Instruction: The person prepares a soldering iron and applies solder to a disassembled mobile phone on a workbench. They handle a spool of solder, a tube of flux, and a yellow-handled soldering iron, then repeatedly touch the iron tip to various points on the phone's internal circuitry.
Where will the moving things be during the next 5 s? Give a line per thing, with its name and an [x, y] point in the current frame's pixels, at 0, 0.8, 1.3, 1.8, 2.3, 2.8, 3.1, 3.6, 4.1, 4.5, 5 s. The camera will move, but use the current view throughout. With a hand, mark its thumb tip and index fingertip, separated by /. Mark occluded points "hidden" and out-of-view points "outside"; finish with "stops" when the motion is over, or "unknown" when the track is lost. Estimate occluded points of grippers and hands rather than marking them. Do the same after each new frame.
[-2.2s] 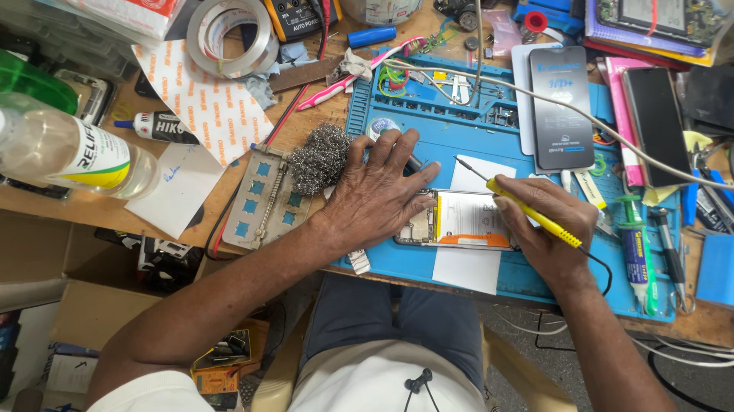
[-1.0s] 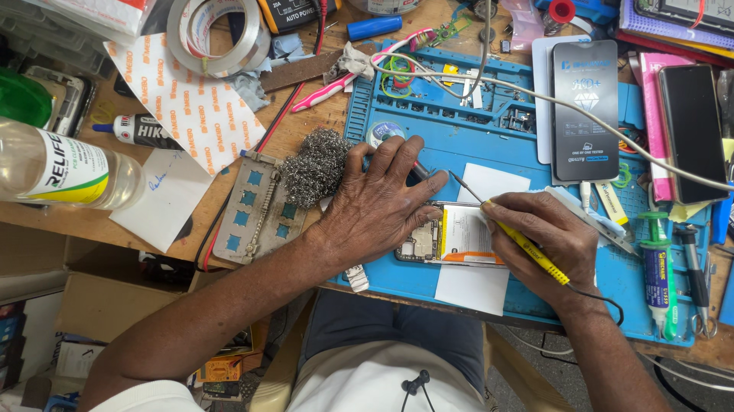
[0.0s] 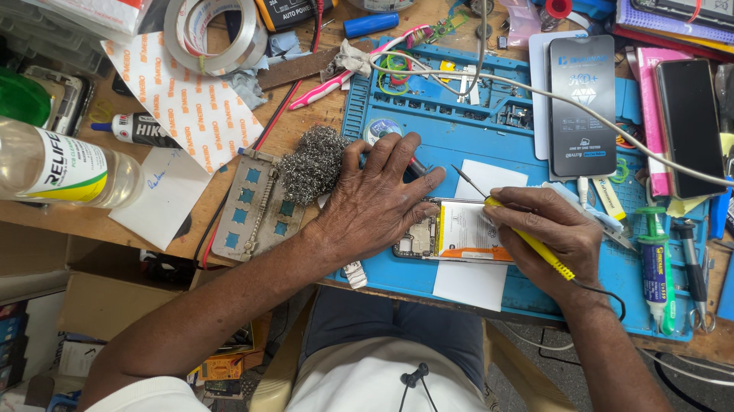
yellow-handled soldering iron: [525, 236] [508, 244] [509, 239] [519, 226] [516, 230] [520, 223] [519, 217] [520, 214] [554, 206] [527, 182] [501, 168]
small red and black wire spool: [415, 167] [414, 166] [416, 164] [415, 162] [415, 157] [414, 154] [415, 153] [415, 150] [404, 142] [396, 145] [398, 163]
left hand: [431, 214]/[437, 173] [432, 215]/[439, 171] [432, 211]/[438, 168] [432, 209]/[436, 166] [433, 204]/[436, 165] [435, 202]/[436, 161] [435, 201]/[436, 160] [436, 197]/[438, 158] [418, 179]/[432, 155] [407, 149]/[409, 133] [406, 161]/[413, 141]
right hand: [496, 223]/[488, 210] [492, 242]/[470, 220] [497, 241]/[467, 214] [503, 225]/[477, 209] [499, 228]/[474, 208] [503, 217]/[480, 203] [501, 213]/[483, 201] [505, 213]/[484, 201] [521, 194]/[522, 177] [487, 183]/[503, 153] [443, 165]/[475, 145]

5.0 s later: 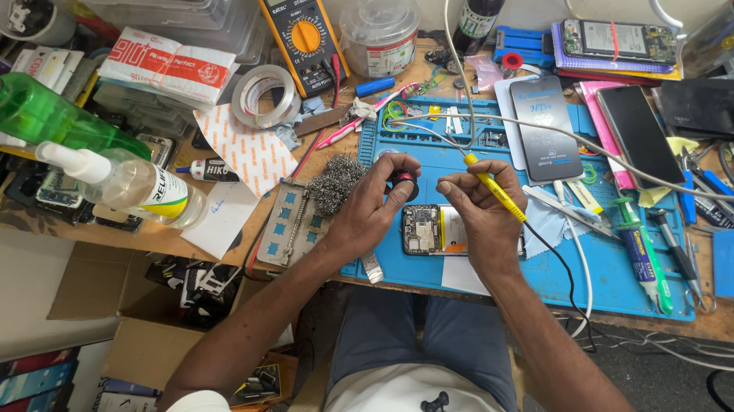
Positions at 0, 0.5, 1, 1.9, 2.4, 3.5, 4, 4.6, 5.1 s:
yellow-handled soldering iron: [492, 185] [541, 218] [481, 202] [466, 209] [483, 210] [507, 214] stops
small red and black wire spool: [405, 187] [411, 185] [416, 173] [393, 182] [380, 187] [397, 196] [403, 201] stops
left hand: [411, 184]/[415, 169] [417, 178]/[431, 164] [420, 164]/[436, 151] [397, 143]/[411, 163] [401, 155]/[405, 165] [426, 213]/[428, 189] [432, 208]/[428, 199] [440, 211]/[436, 210] [432, 200]/[426, 196]
right hand: [443, 188]/[468, 169] [527, 195]/[514, 181] [429, 205]/[455, 184] [426, 216]/[445, 195] [437, 212]/[457, 196] [462, 209]/[481, 192] [463, 208]/[483, 190] [464, 210]/[486, 190] [456, 217]/[482, 184]

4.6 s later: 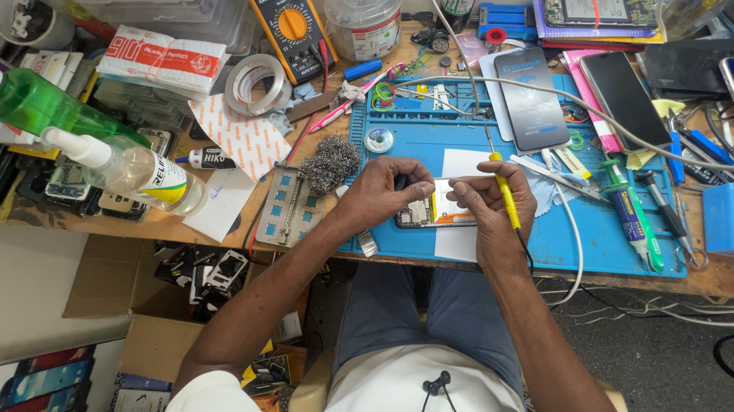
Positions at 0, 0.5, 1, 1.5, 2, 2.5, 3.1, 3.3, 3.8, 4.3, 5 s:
yellow-handled soldering iron: [503, 188] [499, 190] [510, 191] [531, 194] [553, 227] [543, 225] [554, 197] [666, 246] [517, 196] [499, 192] [514, 194]
small red and black wire spool: [400, 182] [398, 179] [398, 171] [398, 163] [399, 154] stops
left hand: [434, 189]/[430, 190] [426, 180]/[419, 176] [412, 166]/[393, 126] [430, 176]/[436, 163] [409, 197]/[408, 189] [450, 201]/[444, 197] [447, 211]/[444, 205] [448, 213]/[447, 206] [459, 219]/[457, 211] [462, 222]/[459, 209] [457, 215]/[451, 204]
right hand: [458, 187]/[478, 166] [450, 194]/[475, 161] [461, 189]/[487, 159] [480, 184]/[512, 156] [555, 208]/[542, 174] [516, 211]/[524, 187] [495, 194]/[540, 154] [602, 219]/[668, 195] [496, 186]/[494, 165] [475, 188]/[473, 170] [489, 184]/[489, 169]

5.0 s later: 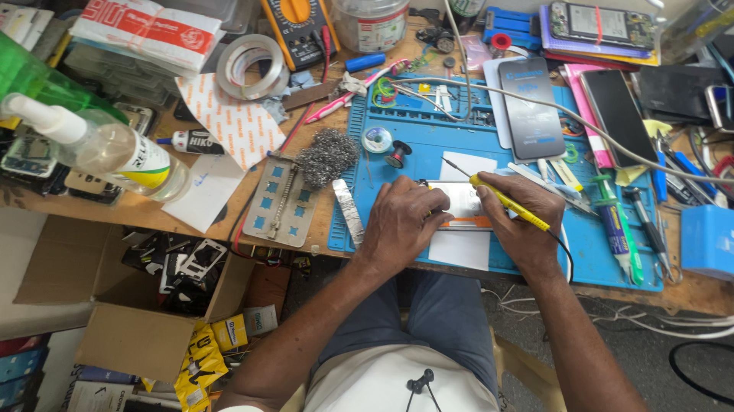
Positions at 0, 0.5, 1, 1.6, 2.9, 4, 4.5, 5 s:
yellow-handled soldering iron: [506, 201] [639, 269] [671, 241] [700, 278] [636, 250] [722, 240] [607, 294] [610, 247]
flux paste syringe with green plunger: [614, 228] [614, 228] [649, 218] [633, 228] [574, 206] [654, 243] [642, 214] [642, 214]
left hand: [449, 218]/[443, 207] [449, 213]/[447, 208] [459, 216]/[462, 202] [455, 213]/[467, 206] [457, 223]/[469, 211] [463, 214]/[471, 209] [462, 211]/[473, 205] [458, 214]/[464, 213]
right hand: [482, 189]/[483, 174] [609, 239]/[644, 215] [629, 238]/[671, 193] [650, 230]/[729, 244] [581, 211]/[642, 222] [670, 225]/outside [602, 260]/[590, 242] [585, 230]/[580, 220]

